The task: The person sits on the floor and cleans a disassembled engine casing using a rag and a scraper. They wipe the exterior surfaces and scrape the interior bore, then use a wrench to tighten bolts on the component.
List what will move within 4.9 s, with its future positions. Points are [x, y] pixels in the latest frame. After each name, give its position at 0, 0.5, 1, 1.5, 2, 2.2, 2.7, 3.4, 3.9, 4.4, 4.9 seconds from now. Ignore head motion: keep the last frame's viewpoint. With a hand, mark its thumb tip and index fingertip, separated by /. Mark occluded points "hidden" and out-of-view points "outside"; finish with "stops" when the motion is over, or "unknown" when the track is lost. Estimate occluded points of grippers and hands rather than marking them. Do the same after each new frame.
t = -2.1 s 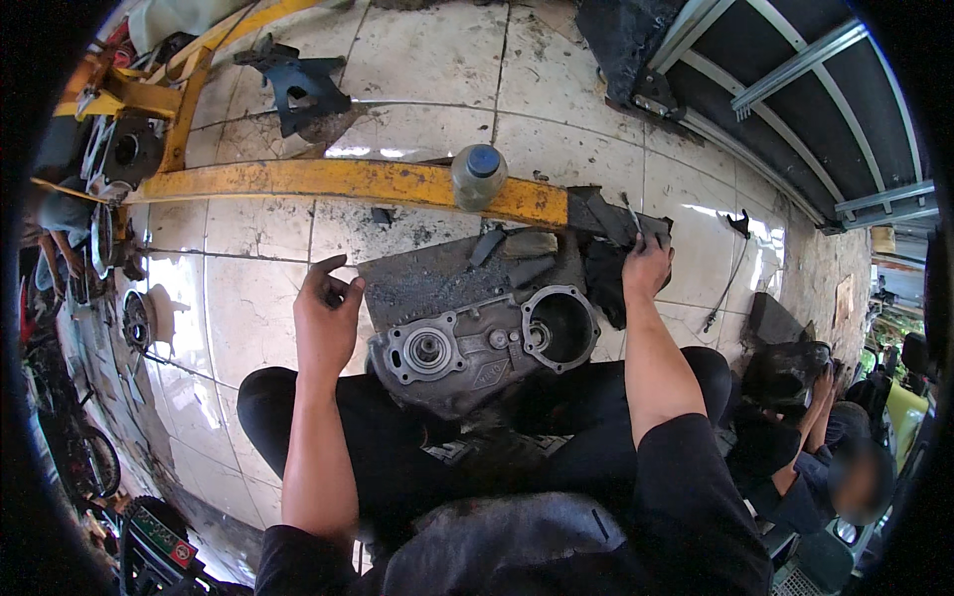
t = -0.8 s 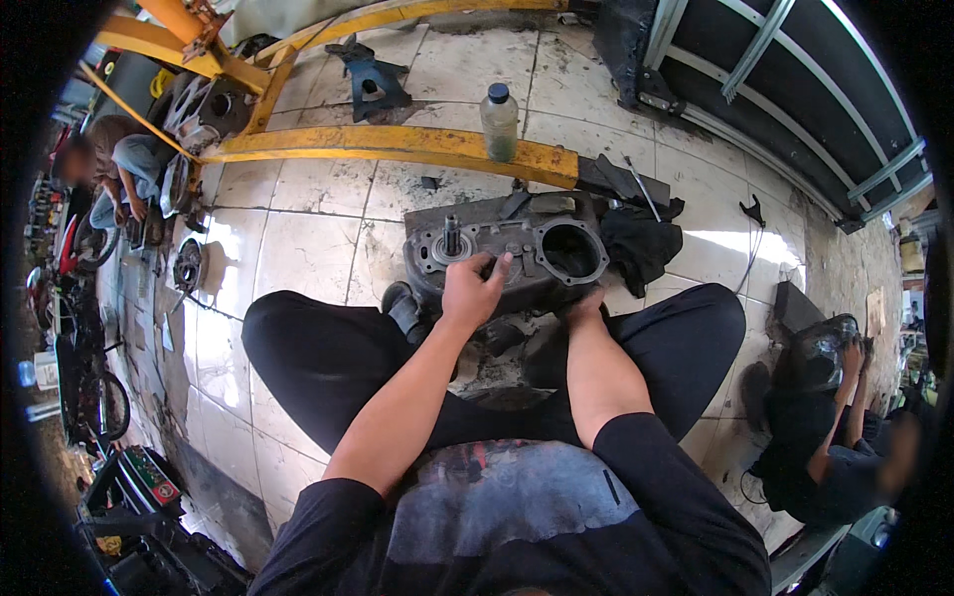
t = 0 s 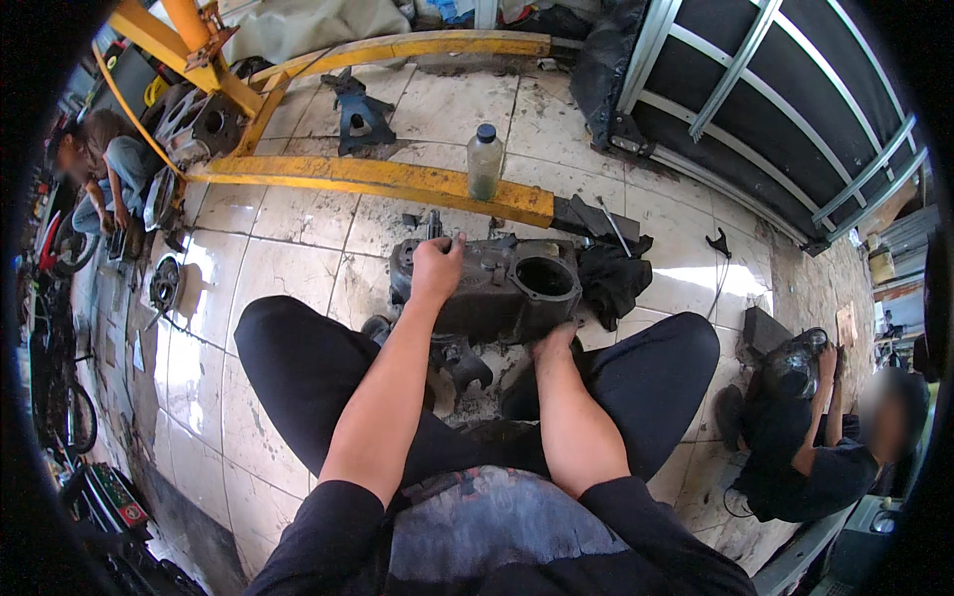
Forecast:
grey metal engine casing: [484, 294] [474, 298] [479, 287] [477, 282] [478, 283] [473, 281] [469, 282] [472, 272] [474, 278] [472, 271] [480, 261]
left hand: [463, 235]/[452, 256] [433, 241]/[429, 261] [449, 224]/[440, 237] [438, 217]/[433, 223] [377, 321]/[374, 319] [408, 338]/[409, 353] [462, 330]/[440, 354] [448, 320]/[433, 334] [452, 334]/[453, 344] [448, 317]/[451, 325] [457, 295]/[455, 301]
right hand: [570, 310]/[551, 293] [570, 323]/[545, 305] [564, 303]/[544, 291] [571, 299]/[588, 284] [556, 315]/[561, 309] [550, 312]/[557, 303] [553, 319]/[560, 304] [553, 307]/[554, 302] [554, 308]/[556, 301] [555, 305]/[556, 301] [558, 291]/[564, 287]

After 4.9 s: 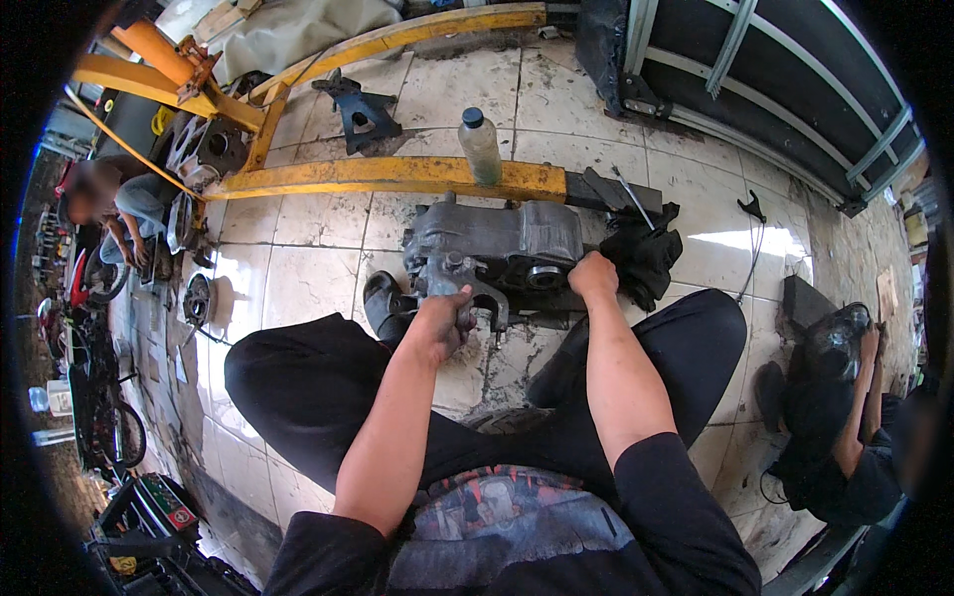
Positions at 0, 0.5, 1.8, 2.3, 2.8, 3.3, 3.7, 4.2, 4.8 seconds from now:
grey metal engine casing: [495, 247] [495, 247] [501, 244] [493, 245] [461, 261] [482, 254] [484, 254] [490, 252] [498, 255]
left hand: [469, 287]/[468, 292] [481, 266]/[476, 272] [457, 255]/[470, 275] [348, 256]/[349, 254] [352, 264]/[347, 255] [429, 315]/[429, 279] [420, 315]/[432, 291] [408, 308]/[422, 300] [405, 301]/[417, 296]
right hand: [582, 271]/[589, 266] [580, 266]/[590, 260] [595, 269]/[620, 256] [600, 271]/[610, 272] [587, 260]/[597, 274] [568, 274]/[575, 258] [556, 275]/[564, 259] [565, 294]/[561, 289] [600, 329]/[596, 327]

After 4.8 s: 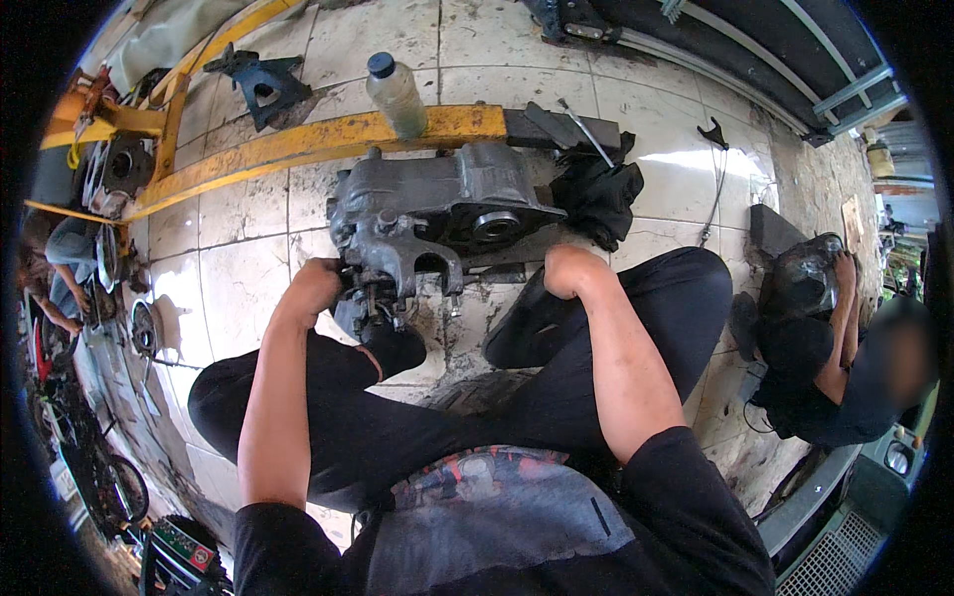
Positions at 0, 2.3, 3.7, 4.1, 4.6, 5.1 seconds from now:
grey metal engine casing: [435, 213] [382, 235] [382, 237] [389, 232] [388, 233] [381, 232]
flat-bladed metal scraper: [504, 273] [357, 183] [326, 253] [339, 240] [328, 243] [318, 246]
left hand: [340, 287]/[353, 278] [346, 271]/[356, 282] [348, 271]/[366, 276] [351, 271]/[369, 277] [348, 270]/[368, 273] [344, 268]/[364, 272]
right hand: [562, 281]/[557, 277] [379, 178]/[345, 165] [339, 230]/[340, 224] [349, 213]/[349, 203] [354, 248]/[344, 237] [348, 263]/[342, 256]

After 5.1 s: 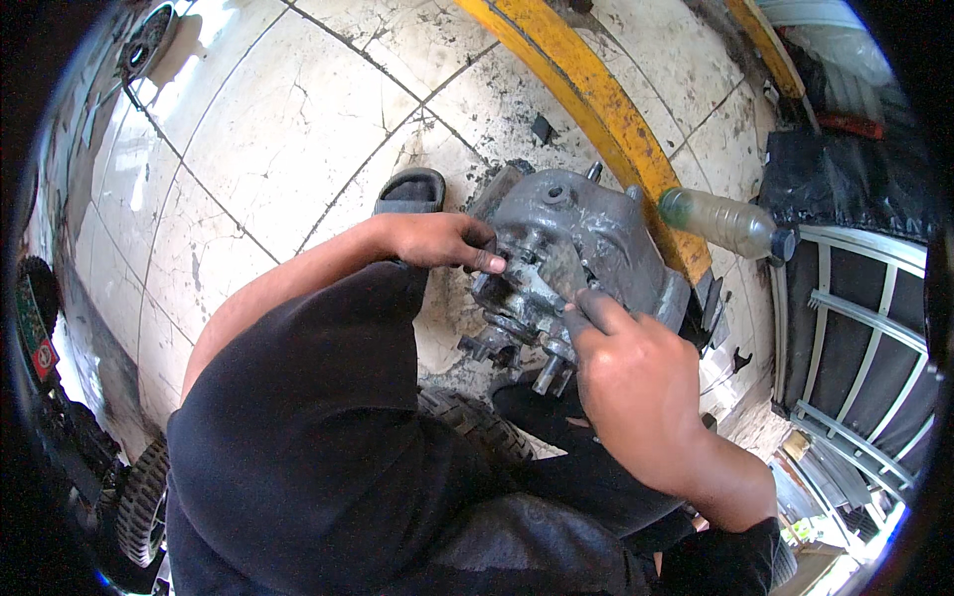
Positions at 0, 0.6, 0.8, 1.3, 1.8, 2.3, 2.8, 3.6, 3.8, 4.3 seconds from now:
flat-bladed metal scraper: [566, 280] [579, 289] [591, 286] [578, 288] [580, 283] [578, 282] [581, 293] [619, 273] [601, 274] [581, 278]
right hand: [603, 363]/[586, 329] [620, 323]/[606, 298] [632, 314]/[625, 290] [623, 307]/[617, 282] [619, 322]/[618, 299] [620, 318]/[618, 297] [621, 320]/[617, 296] [650, 315]/[650, 284] [635, 327]/[628, 299] [627, 292]/[625, 277]

